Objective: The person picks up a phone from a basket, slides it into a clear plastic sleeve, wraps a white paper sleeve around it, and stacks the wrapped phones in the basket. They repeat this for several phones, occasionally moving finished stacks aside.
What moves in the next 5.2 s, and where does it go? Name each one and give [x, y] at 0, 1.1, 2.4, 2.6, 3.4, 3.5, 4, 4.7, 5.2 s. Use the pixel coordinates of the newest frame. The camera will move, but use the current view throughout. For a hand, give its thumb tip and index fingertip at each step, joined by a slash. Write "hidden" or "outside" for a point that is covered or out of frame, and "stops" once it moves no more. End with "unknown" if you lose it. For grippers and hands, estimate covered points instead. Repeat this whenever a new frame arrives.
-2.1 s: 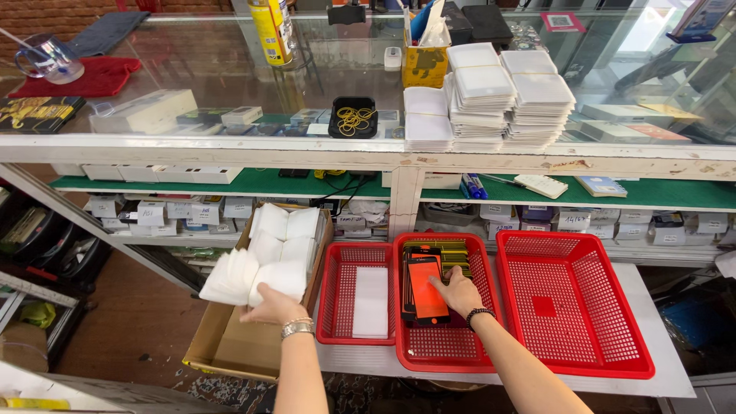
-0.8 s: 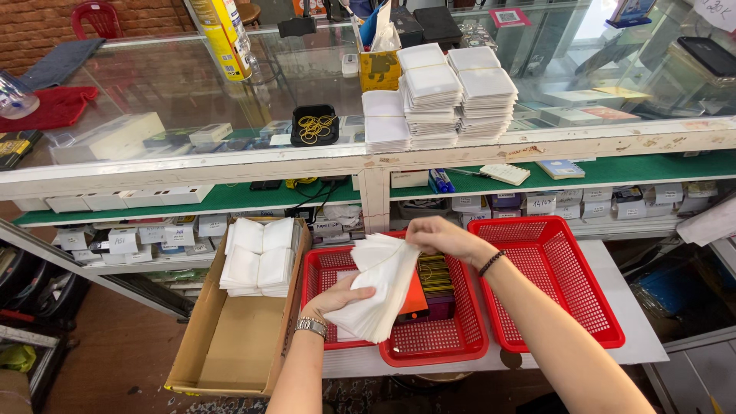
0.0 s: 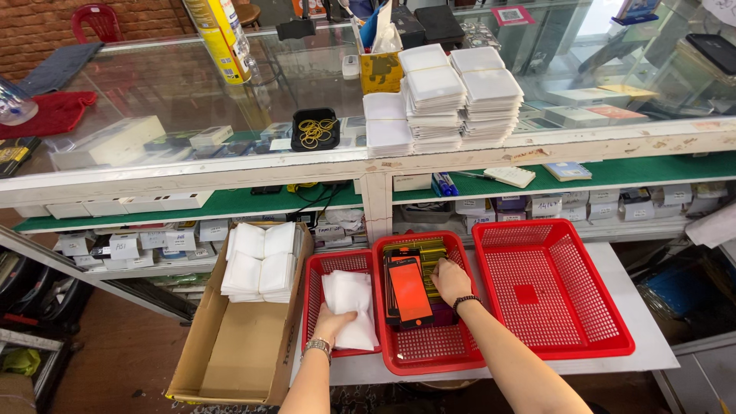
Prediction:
orange phone screen: [409, 291] [409, 291] [389, 289] [376, 301] [414, 221] [407, 226] [390, 280] [440, 273] [446, 276]
translucent white sleeve: hidden hidden [353, 287] [329, 292] [375, 294] [375, 295] [389, 286] [440, 273] [446, 276]
left hand: [362, 310]/[333, 294] [352, 305]/[321, 288] [349, 269]/[346, 277] [315, 269]/[316, 273] [376, 271]/[382, 271] [374, 270]/[382, 273] [380, 253]/[389, 262] [349, 301]/[315, 289] [329, 289]/[324, 300]
right hand: [428, 270]/[434, 266] [478, 254]/[485, 253] [389, 286]/[386, 281] [371, 297]/[369, 292] [415, 228]/[415, 222] [409, 231]/[408, 224] [399, 238]/[392, 215] [440, 280]/[440, 258] [405, 280]/[429, 260]

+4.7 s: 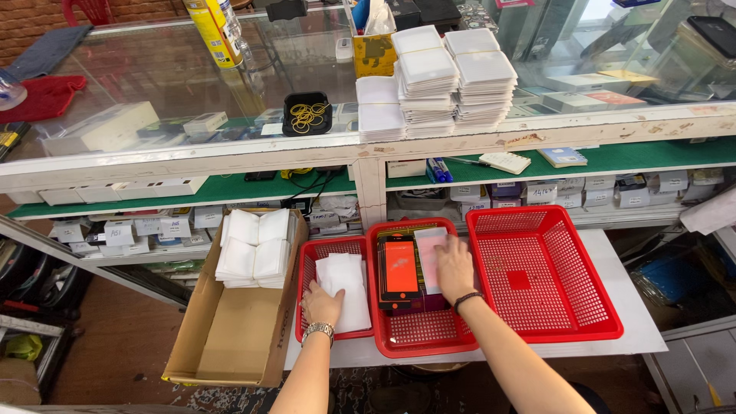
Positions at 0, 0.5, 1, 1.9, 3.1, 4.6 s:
orange phone screen: [400, 269] [406, 258] [381, 246] [399, 207] [392, 215] [439, 261]
translucent white sleeve: hidden [336, 286] [335, 274] [370, 276] [370, 282] [439, 261]
left hand: [345, 288]/[311, 276] [324, 276]/[319, 286] [325, 263]/[325, 271] [369, 256]/[373, 257] [368, 245]/[375, 249] [340, 278]/[325, 271]
right hand: [435, 267]/[435, 245] [400, 267]/[424, 247] [383, 255]/[381, 243] [397, 221]/[398, 206] [394, 227]/[394, 211] [381, 282]/[415, 246]

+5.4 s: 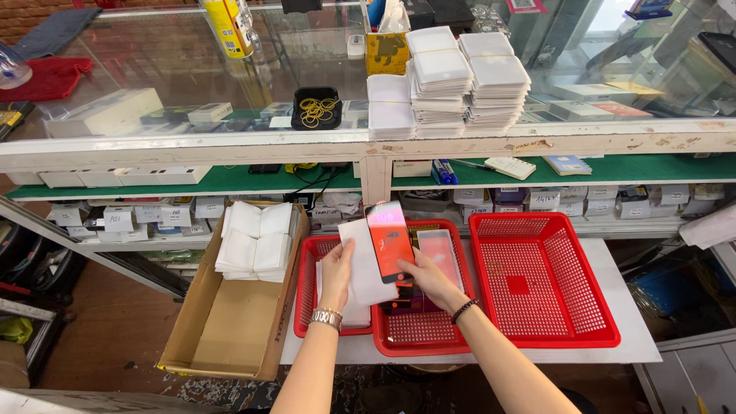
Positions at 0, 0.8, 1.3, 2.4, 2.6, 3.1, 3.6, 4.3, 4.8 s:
orange phone screen: [391, 241] [418, 201] [399, 217] [441, 262] stops
orange phone screen: hidden [403, 267] [403, 267] [403, 267] [401, 258] [386, 252] [414, 196] [412, 208] [389, 276]
translucent white sleeve: [367, 263] [381, 272] [383, 276] [441, 262] stops
translucent white sleeve: hidden hidden hidden [348, 285] [331, 272] [358, 264] [382, 267] [379, 278] [387, 273]
left hand: [353, 239]/[361, 242] [373, 247]/[382, 251] [373, 250]/[384, 252] [346, 294]/[327, 290] [325, 277]/[322, 287] [352, 238]/[359, 237] [391, 251]/[392, 251] [386, 251]/[389, 254] [383, 229]/[386, 234]
right hand: [398, 259]/[391, 253] [411, 224]/[409, 216] [413, 194]/[417, 176] [388, 274]/[417, 249] [395, 268]/[418, 250] [391, 265]/[384, 250] [404, 213]/[403, 203] [402, 231]/[399, 221] [395, 237]/[390, 213]

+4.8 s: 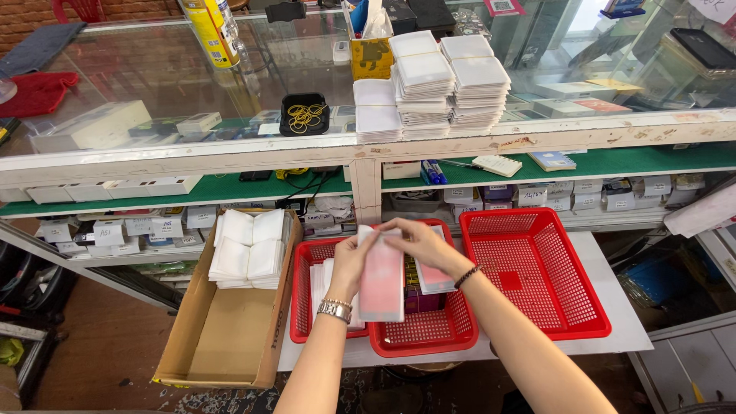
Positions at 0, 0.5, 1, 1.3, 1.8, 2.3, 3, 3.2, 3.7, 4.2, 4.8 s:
orange phone screen: [382, 276] [430, 258] [433, 260] [433, 260] [433, 260] [433, 260] [433, 260] [433, 260] [433, 260] hidden hidden
orange phone screen: [392, 268] [392, 268] [392, 259] [391, 236] [420, 197] [405, 197] [394, 207] [390, 210] [381, 257] [434, 260] [434, 260]
orange phone screen: hidden hidden hidden hidden [394, 268] [394, 268] [394, 268] [394, 268] [394, 268] [394, 268] [391, 240]
translucent white sleeve: [381, 274] [430, 258] [433, 260] [433, 260] [433, 260] [433, 260] [433, 260] [433, 260] [433, 260] hidden hidden
translucent white sleeve: hidden hidden [319, 281] [353, 259] [373, 269] [376, 272] [375, 274] [378, 279] [381, 256] [434, 260] [434, 260]
translucent white sleeve: hidden hidden hidden hidden hidden hidden hidden hidden hidden [342, 292] [333, 260]
left hand: [376, 231]/[379, 236] [349, 295]/[318, 285] [317, 279]/[314, 285] [348, 261]/[349, 253] [369, 253]/[372, 256] [374, 258]/[378, 257] [369, 252]/[378, 253] [373, 253]/[382, 255] [364, 231]/[373, 231] [348, 306]/[318, 293] [327, 262]/[326, 259]
right hand: [388, 238]/[382, 215] [441, 262]/[438, 252] [390, 274]/[410, 253] [393, 256]/[390, 247] [416, 217]/[417, 206] [396, 224]/[400, 207] [393, 233]/[390, 220] [397, 207]/[400, 179] [392, 265]/[404, 214] [403, 274]/[418, 258] [391, 257]/[390, 249]

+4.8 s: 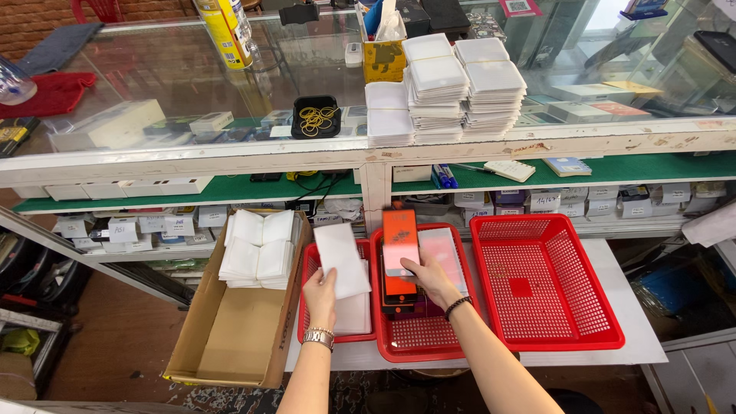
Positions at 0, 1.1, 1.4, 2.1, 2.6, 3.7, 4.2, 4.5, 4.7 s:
orange phone screen: [400, 244] [406, 213] [404, 223] [438, 262] [442, 266] stops
orange phone screen: [400, 283] [400, 283] [400, 283] [400, 283] [396, 267] [408, 208] [402, 213] [395, 228] [384, 285]
translucent white sleeve: [342, 261] [380, 276] [387, 281] [438, 262] [442, 266] stops
translucent white sleeve: hidden hidden hidden [347, 295] [347, 295] [380, 285] [378, 291] [380, 296] [382, 288]
left hand: [335, 263]/[334, 260] [376, 254]/[383, 256] [383, 255]/[391, 259] [353, 287]/[328, 280] [336, 294]/[326, 299] [384, 257]/[385, 255] [378, 253]/[384, 258] [382, 258]/[390, 265] [382, 246]/[387, 254]
right hand: [400, 259]/[398, 252] [404, 235]/[400, 221] [417, 204]/[418, 183] [448, 272]/[446, 252] [392, 283]/[415, 259] [397, 229]/[395, 220] [395, 240]/[392, 229] [408, 205]/[409, 190] [394, 222]/[390, 213]

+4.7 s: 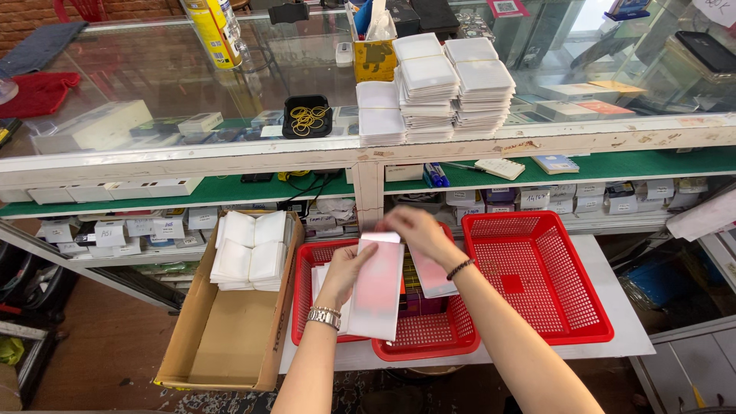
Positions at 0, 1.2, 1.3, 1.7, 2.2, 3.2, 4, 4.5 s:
orange phone screen: [377, 284] [433, 264] stops
orange phone screen: hidden [390, 263] [395, 260] [408, 233] [408, 205] [421, 202] [416, 204] [409, 206]
translucent white sleeve: [376, 287] [433, 264] stops
white sleeve with blue handwriting: hidden [330, 279] [340, 270] [364, 270] [376, 272] stops
left hand: [375, 246]/[381, 253] [330, 270]/[319, 260] [335, 257]/[336, 255] [368, 263]/[365, 254] [379, 272]/[378, 263] [382, 270]/[381, 263] stops
right hand: [387, 222]/[382, 212] [388, 277]/[396, 264] [398, 275]/[399, 264] [408, 251]/[410, 239] [397, 225]/[396, 217] [410, 218]/[406, 213] [404, 222]/[400, 216] [398, 227]/[395, 220]

